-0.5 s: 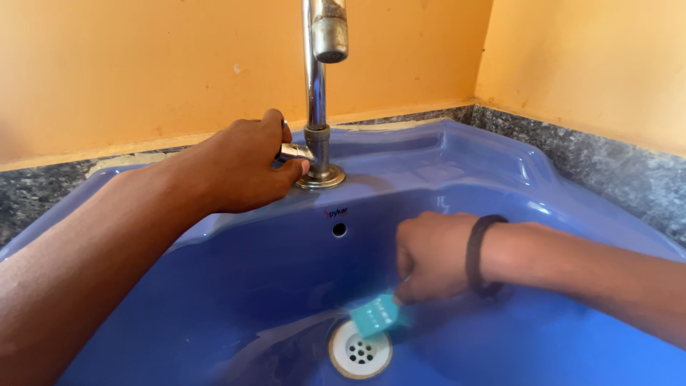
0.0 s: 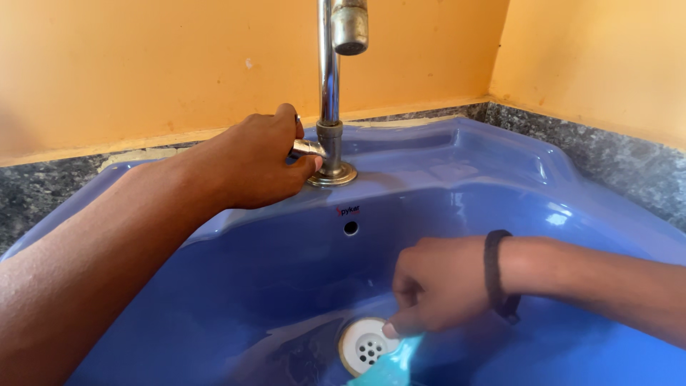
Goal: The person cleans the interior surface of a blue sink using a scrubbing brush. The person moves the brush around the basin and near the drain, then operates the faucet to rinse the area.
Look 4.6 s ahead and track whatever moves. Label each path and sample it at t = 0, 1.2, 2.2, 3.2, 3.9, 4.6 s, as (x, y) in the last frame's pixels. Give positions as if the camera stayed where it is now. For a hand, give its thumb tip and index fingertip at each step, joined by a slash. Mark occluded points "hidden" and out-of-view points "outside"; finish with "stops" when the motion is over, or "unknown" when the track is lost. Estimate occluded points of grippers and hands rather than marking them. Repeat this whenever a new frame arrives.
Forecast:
teal scrubbing brush: (392, 365) hidden (348, 366) (365, 319) (377, 338) outside
left hand: (317, 162)/(290, 138) (313, 162)/(286, 135) (316, 165)/(287, 138) (317, 160)/(289, 139) (321, 174)/(298, 151) (316, 181)/(294, 169)
right hand: (387, 339)/(420, 327) outside/(425, 369) (366, 332)/(395, 321) (378, 302)/(413, 296) (383, 316)/(409, 303) outside

